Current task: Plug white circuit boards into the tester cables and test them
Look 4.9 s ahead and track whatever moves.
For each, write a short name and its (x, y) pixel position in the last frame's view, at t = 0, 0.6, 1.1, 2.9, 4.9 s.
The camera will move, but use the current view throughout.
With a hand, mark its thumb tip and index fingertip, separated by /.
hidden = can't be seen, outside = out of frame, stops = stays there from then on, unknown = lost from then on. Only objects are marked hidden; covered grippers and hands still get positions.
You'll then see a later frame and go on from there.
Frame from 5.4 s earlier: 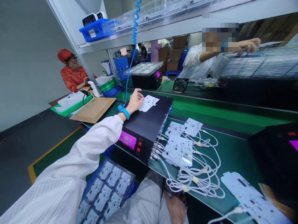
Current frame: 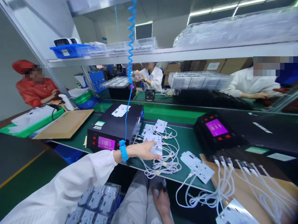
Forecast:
white circuit board: (155, 144) (155, 145) (149, 142) (173, 127) (177, 125)
white circuit board: hidden hidden hidden (156, 142) (171, 125)
left hand: (164, 160)/(158, 145) (151, 138)/(147, 139) (151, 141)/(149, 141) (173, 136)/(171, 146) (170, 131)/(169, 141)
right hand: (154, 188)/(156, 185) (154, 192)/(160, 189) (157, 162)/(157, 153) (181, 126)/(181, 127) (176, 120)/(174, 120)

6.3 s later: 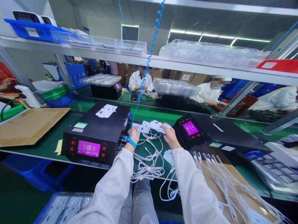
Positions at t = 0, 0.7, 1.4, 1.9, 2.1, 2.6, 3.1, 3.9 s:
white circuit board: (159, 126) (151, 122) (152, 123) (160, 120) (161, 120) (162, 124) (164, 127) (159, 124)
white circuit board: (158, 126) (150, 122) (151, 123) (159, 119) (160, 119) (161, 124) (163, 127) (158, 124)
white circuit board: hidden (148, 121) (150, 123) (158, 119) (158, 119) (160, 123) (162, 126) (158, 124)
white circuit board: (146, 127) (146, 127) (146, 127) (146, 127) (146, 127) (146, 127) (147, 126) (156, 123)
right hand: (161, 124)/(164, 122) (152, 124)/(146, 122) (153, 125)/(154, 132) (165, 118)/(161, 121) (166, 118)/(163, 119) (162, 121)/(165, 122) (164, 125)/(169, 122) (161, 122)/(156, 124)

